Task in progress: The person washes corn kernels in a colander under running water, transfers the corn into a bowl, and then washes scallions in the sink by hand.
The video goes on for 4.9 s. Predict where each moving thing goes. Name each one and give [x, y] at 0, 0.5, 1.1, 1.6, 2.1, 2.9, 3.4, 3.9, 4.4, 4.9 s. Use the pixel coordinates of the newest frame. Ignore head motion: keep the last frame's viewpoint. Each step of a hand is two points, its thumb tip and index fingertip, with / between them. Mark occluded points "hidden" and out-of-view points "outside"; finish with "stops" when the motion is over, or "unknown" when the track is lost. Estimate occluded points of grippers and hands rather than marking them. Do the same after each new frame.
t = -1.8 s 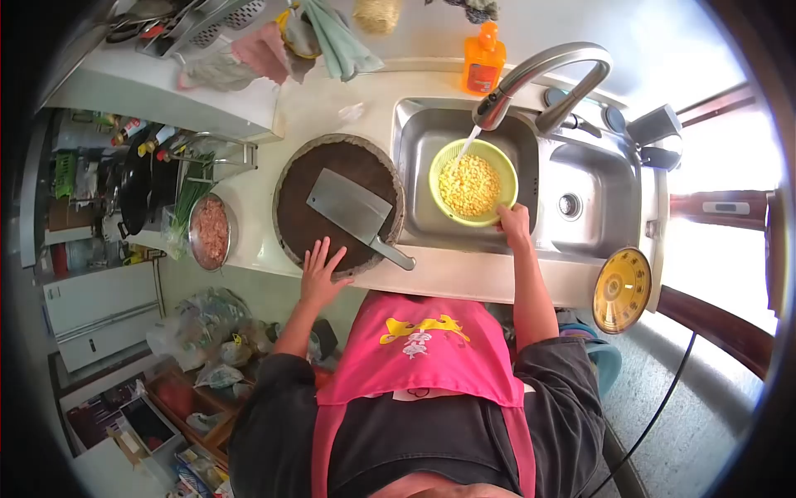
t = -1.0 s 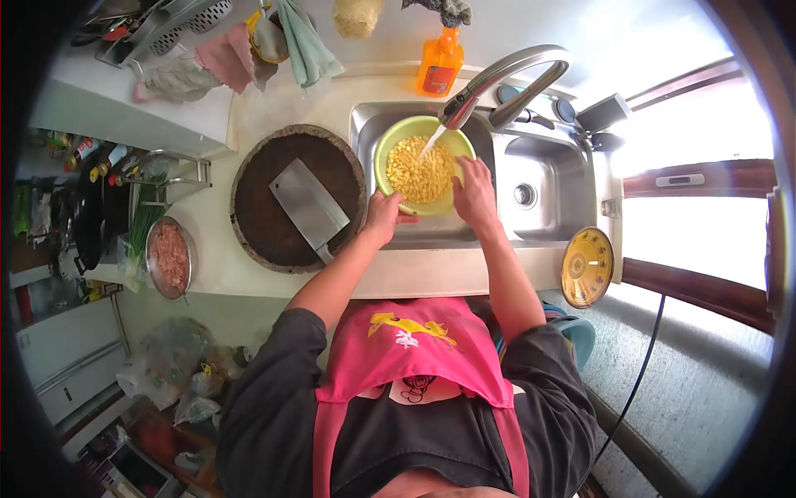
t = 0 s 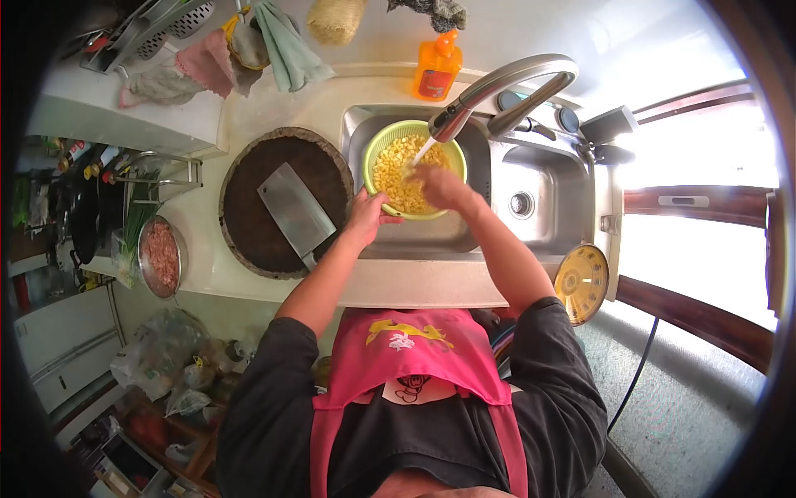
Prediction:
light green plastic colander: [414, 169] [418, 174] [422, 177] [423, 179] [422, 165] [417, 174] [430, 167] [437, 178] [414, 173] [424, 165]
yellow corn kernels: [405, 173] [409, 177] [406, 175] [406, 183] [416, 165] [405, 180] [423, 174] [423, 177] [407, 180] [420, 171]
left hand: [388, 195]/[388, 185] [391, 202]/[390, 188] [393, 202]/[392, 187] [394, 207]/[394, 194] [390, 188]/[390, 175] [389, 197]/[389, 184] [398, 191]/[396, 179] [405, 200]/[405, 185] [385, 198]/[384, 185] [394, 190]/[392, 177]
right hand: [424, 191]/[409, 175] [445, 184]/[425, 177] [407, 207]/[399, 182] [420, 184]/[409, 171] [461, 188]/[445, 169] [428, 197]/[417, 186] [459, 189]/[438, 175] [408, 188]/[406, 167] [422, 199]/[402, 190] [471, 189]/[450, 175]

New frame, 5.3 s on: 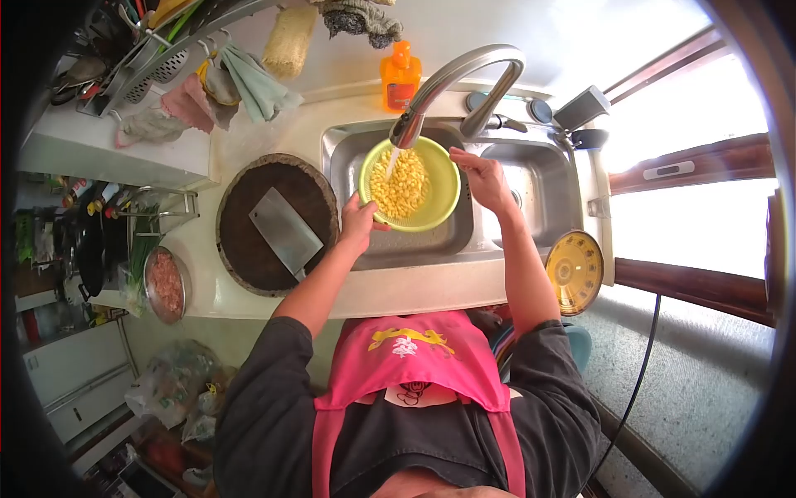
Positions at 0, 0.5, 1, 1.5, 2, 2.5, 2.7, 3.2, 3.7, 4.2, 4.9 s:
light green plastic colander: [409, 183] [406, 185] [398, 178] [416, 201] [449, 217] [456, 209] [447, 217] [466, 208] [470, 211] [462, 240] [398, 258]
yellow corn kernels: [398, 183] [401, 184] [396, 183] [408, 200] [451, 207] [454, 210] [454, 209] [467, 211] [468, 209] [460, 241] [406, 254]
left hand: [376, 205]/[374, 189] [369, 203]/[363, 188] [367, 206]/[359, 196] [382, 218]/[377, 211] [409, 235]/[401, 226] [416, 222]/[407, 216] [411, 225]/[402, 221] [417, 263]/[415, 257] [403, 272]/[400, 265] [408, 262]/[406, 247] [376, 272]/[380, 258]
right hand: [471, 167]/[454, 157] [525, 138]/[532, 126] [499, 183]/[506, 169] [533, 302]/[522, 304] [483, 243]/[483, 230] [488, 232]/[490, 220] [478, 240]/[475, 231] [495, 233]/[492, 227] [492, 241]/[489, 237] [480, 272]/[476, 271] [453, 296]/[446, 292]

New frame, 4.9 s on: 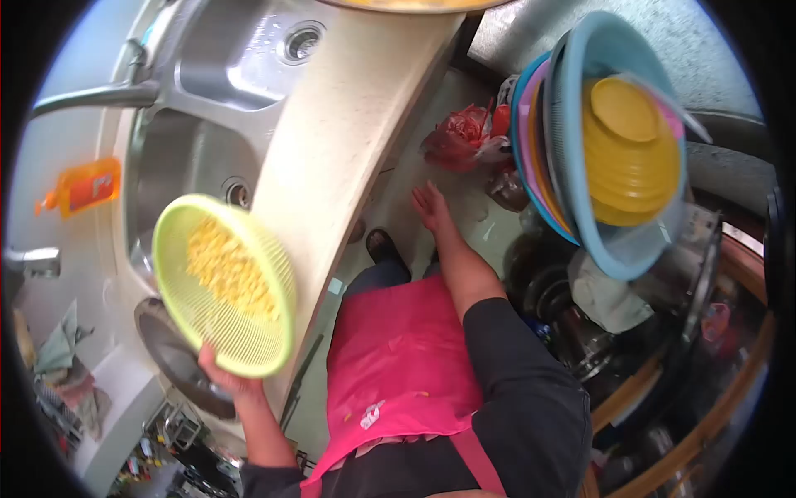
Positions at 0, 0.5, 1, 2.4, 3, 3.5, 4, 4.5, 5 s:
light green plastic colander: [228, 285] [184, 327] [176, 322] [211, 304] [155, 382] [152, 376] [148, 367] [130, 385] [118, 388]
yellow corn kernels: [230, 269] hidden hidden hidden [142, 371] [154, 357] [152, 346] [126, 367] [113, 371]
left hand: [204, 344]/[212, 312] [199, 356]/[200, 328] [204, 350]/[205, 322] [200, 360]/[206, 319] [163, 440]/[155, 410] [158, 436]/[158, 410] [156, 431]/[155, 403] [149, 451]/[147, 421] [143, 455]/[137, 425]
right hand: [429, 181]/[423, 184] [437, 150]/[433, 144] [443, 142]/[441, 137] [420, 159]/[421, 152] [273, 276]/[289, 271] [187, 198]/[194, 187] [169, 186]/[174, 186] [132, 47]/[130, 51] [151, 137]/[151, 132]

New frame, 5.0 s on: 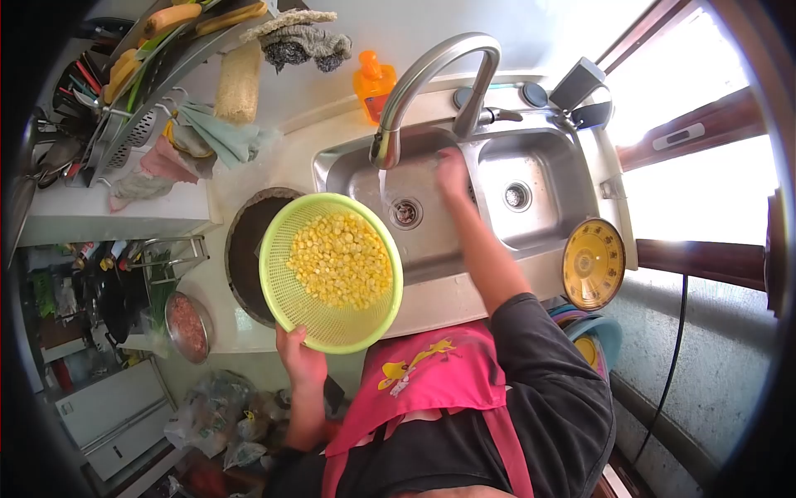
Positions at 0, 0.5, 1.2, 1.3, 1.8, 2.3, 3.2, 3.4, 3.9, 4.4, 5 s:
light green plastic colander: [331, 273] [359, 252] [405, 236] [416, 224] [390, 227] [451, 228] [535, 292] [549, 299] [534, 235] [556, 289] [556, 293]
yellow patterned bowl: [593, 264] [593, 264] [593, 264] [593, 264] [591, 263] [525, 263] [536, 229] [540, 232] [529, 285] stops
yellow corn kernels: [340, 260] [349, 260] [404, 275] [422, 259] [438, 270] [512, 305] hidden hidden [615, 367] stops
left hand: [301, 329]/[291, 297] [332, 303]/[318, 279] [385, 280]/[377, 258] [388, 266]/[382, 245] [382, 278]/[381, 255] [436, 284]/[423, 249] [491, 292]/[507, 283] [506, 293]/[519, 283] [502, 264]/[501, 238] [510, 279]/[531, 254] [525, 260]/[523, 237]
right hand: [447, 157]/[445, 149] [462, 201]/[454, 195] [452, 230]/[439, 214] [457, 225]/[446, 208] [612, 238]/[621, 227] [564, 277]/[558, 266] [552, 291]/[549, 278] [564, 294]/[563, 279] [582, 289]/[596, 267] [580, 294]/[596, 269] [579, 296]/[603, 277]

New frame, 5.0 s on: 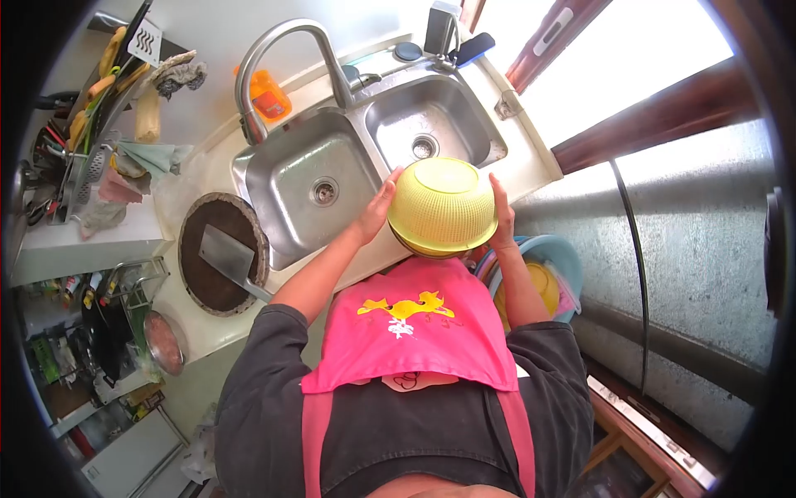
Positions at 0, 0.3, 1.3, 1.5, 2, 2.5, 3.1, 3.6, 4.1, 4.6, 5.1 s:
light green plastic colander: [443, 205] [461, 159] [452, 168] [462, 162] [469, 159] [446, 163] [477, 110] [287, 189] [298, 172] [291, 183] [287, 184]
yellow patterned bowl: [425, 251] [425, 251] [425, 251] [425, 251] [425, 251] [425, 251] [425, 251] [425, 251] [436, 205] [444, 204] [509, 178]
yellow corn kernels: [418, 203] [418, 203] [418, 203] [418, 203] [418, 203] [418, 203] [418, 203] [418, 203] [412, 166] [434, 190] [499, 173]
left hand: [386, 177]/[396, 165] [355, 168]/[364, 156] [449, 225]/[451, 220] [446, 215]/[453, 207] [437, 231]/[452, 225] [441, 193]/[450, 180] [400, 156]/[392, 143] [281, 219]/[267, 210] [285, 191]/[283, 168] [282, 206]/[269, 199] [285, 217]/[278, 210]
right hand: [476, 205]/[493, 177] [490, 191]/[489, 177] [480, 203]/[478, 190] [487, 198]/[484, 187] [499, 192]/[490, 185] [483, 192]/[479, 182] [511, 148]/[501, 148] [458, 169]/[452, 157] [491, 186]/[487, 179] [481, 219]/[479, 209] [541, 200]/[545, 199]

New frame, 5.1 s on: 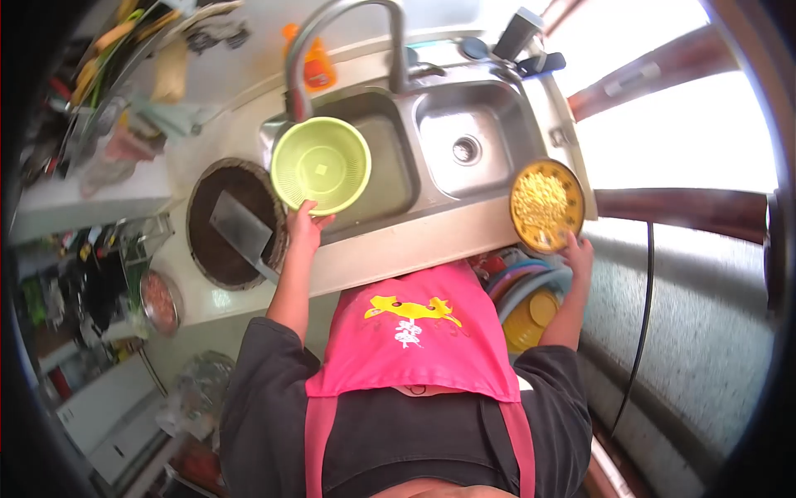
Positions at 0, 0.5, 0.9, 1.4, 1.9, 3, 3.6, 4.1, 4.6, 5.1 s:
light green plastic colander: [321, 166] [306, 164] [331, 149] [313, 147] [329, 167] [350, 183] [347, 179] [390, 202] [379, 220] [568, 321]
left hand: [314, 202]/[306, 192] [300, 199]/[288, 191] [311, 181]/[316, 176] [308, 180]/[302, 184] [324, 180]/[321, 156] [326, 206]/[338, 214] [303, 208]/[307, 218] [313, 201]/[308, 185] [298, 247]/[301, 232] [423, 246]/[422, 230]
right hand: [572, 238]/[575, 237] [430, 81]/[431, 70] [370, 124]/[374, 98] [312, 126]/[317, 120] [342, 142]/[360, 151] [413, 125]/[412, 109] [398, 224]/[396, 170] [404, 189]/[396, 185] [411, 220]/[402, 216] [576, 346]/[578, 336]

